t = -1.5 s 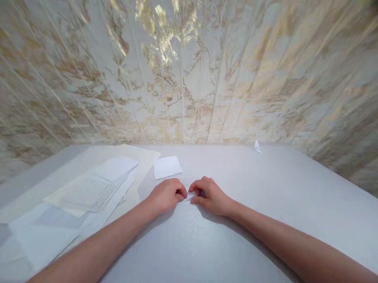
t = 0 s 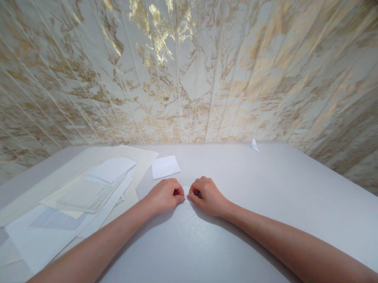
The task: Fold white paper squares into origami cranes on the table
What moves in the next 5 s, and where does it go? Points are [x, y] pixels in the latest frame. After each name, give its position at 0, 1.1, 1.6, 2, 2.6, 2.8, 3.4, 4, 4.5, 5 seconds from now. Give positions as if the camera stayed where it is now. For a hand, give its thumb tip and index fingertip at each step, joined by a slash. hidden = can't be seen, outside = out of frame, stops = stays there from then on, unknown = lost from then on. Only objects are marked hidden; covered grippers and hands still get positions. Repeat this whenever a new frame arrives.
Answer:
left hand: [182, 198]/[182, 200] [182, 196]/[181, 198] [182, 196]/[182, 198] [181, 197]/[182, 200] [180, 197]/[181, 195] [175, 199]/[179, 195] [179, 199]/[181, 189] [180, 199]/[184, 185] [184, 197]/[185, 205] [179, 204]/[186, 200]
right hand: [190, 195]/[191, 199] [190, 195]/[191, 199] [191, 194]/[193, 197] [197, 192]/[198, 194] [186, 225]/[185, 197] [186, 225]/[184, 196] [192, 195]/[191, 199] [193, 198]/[186, 186] [202, 194]/[193, 199] [196, 204]/[197, 208]

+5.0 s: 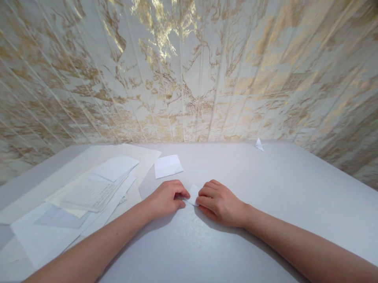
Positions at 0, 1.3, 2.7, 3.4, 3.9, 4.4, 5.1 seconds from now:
small folded white paper: [193, 196] [194, 194] [194, 193] [193, 193] [197, 196] [199, 210] [193, 212]
left hand: [182, 204]/[189, 200] [189, 197]/[187, 202] [188, 196]/[186, 191] [183, 196]/[187, 191] [189, 197]/[190, 199] [192, 213]/[195, 202] [187, 220]/[194, 217]
right hand: [200, 205]/[200, 208] [201, 196]/[202, 202] [199, 196]/[202, 193] [204, 198]/[186, 187] [194, 206]/[198, 193] [208, 214]/[195, 202] [193, 217]/[195, 210]

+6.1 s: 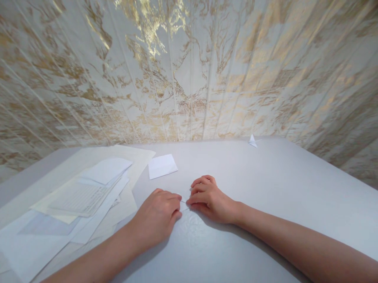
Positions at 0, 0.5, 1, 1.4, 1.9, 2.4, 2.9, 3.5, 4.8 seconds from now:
left hand: [177, 209]/[178, 217] [172, 208]/[177, 213] [170, 203]/[173, 211] [170, 200]/[171, 206] [171, 199]/[172, 204] [171, 200]/[174, 202] [171, 201]/[181, 203] [174, 200]/[180, 203] [181, 202]/[180, 202]

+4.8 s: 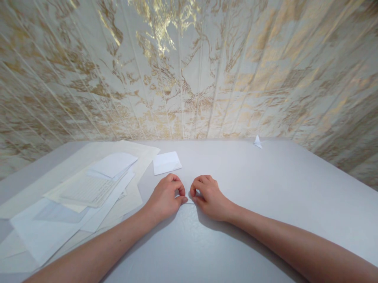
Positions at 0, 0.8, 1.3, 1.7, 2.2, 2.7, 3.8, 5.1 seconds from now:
small folded white paper: [188, 199] [186, 198] [183, 197] [183, 198] [183, 198] [184, 198] [194, 182] [201, 183]
left hand: [184, 198]/[183, 198] [184, 198]/[183, 198] [176, 197]/[176, 189] [178, 200]/[176, 199] [177, 197]/[176, 202] [176, 196]/[177, 199] [197, 187]/[193, 193] [200, 184]/[197, 190]
right hand: [195, 196]/[191, 197] [189, 201]/[189, 196] [194, 201]/[185, 194] [193, 200]/[185, 197] [191, 200]/[184, 196] [190, 200]/[185, 196] [199, 181]/[200, 185] [205, 172]/[208, 183]

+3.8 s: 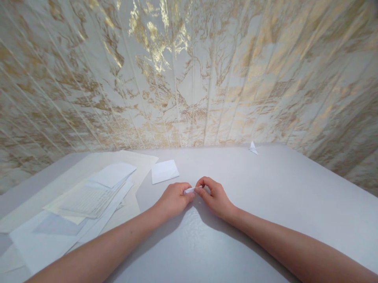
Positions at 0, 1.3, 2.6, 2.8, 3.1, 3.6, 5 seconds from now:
small folded white paper: [191, 190] [197, 190] [194, 180] [190, 179] [190, 182] [194, 179] [192, 182]
left hand: [194, 195]/[190, 202] [196, 191]/[194, 198] [190, 184]/[186, 187] [190, 186]/[184, 189] [191, 186]/[184, 180] [189, 184]/[183, 172] [189, 183]/[186, 186]
right hand: [196, 189]/[197, 193] [201, 180]/[204, 190] [193, 188]/[195, 171] [195, 182]/[193, 179] [195, 183]/[192, 186] [197, 183]/[196, 187] [203, 183]/[195, 181]

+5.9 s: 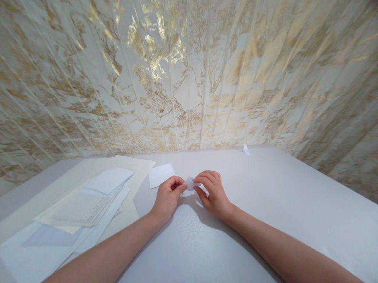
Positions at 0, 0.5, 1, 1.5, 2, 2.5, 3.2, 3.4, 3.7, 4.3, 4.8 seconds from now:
left hand: [188, 185]/[184, 188] [186, 182]/[183, 184] [188, 183]/[185, 186] [187, 182]/[183, 182] [186, 183]/[182, 180] [186, 186]/[186, 181] [185, 182]/[180, 175] [187, 183]/[181, 174] [188, 185]/[181, 179] [186, 186]/[193, 182] [187, 187]/[194, 180]
right hand: [197, 187]/[193, 184] [194, 191]/[191, 193] [196, 189]/[194, 194] [192, 187]/[194, 182] [193, 186]/[198, 185] [196, 184]/[198, 183] [196, 186]/[196, 188] [196, 186]/[195, 189] [195, 187]/[194, 188] [197, 184]/[198, 186] [198, 182]/[200, 184]

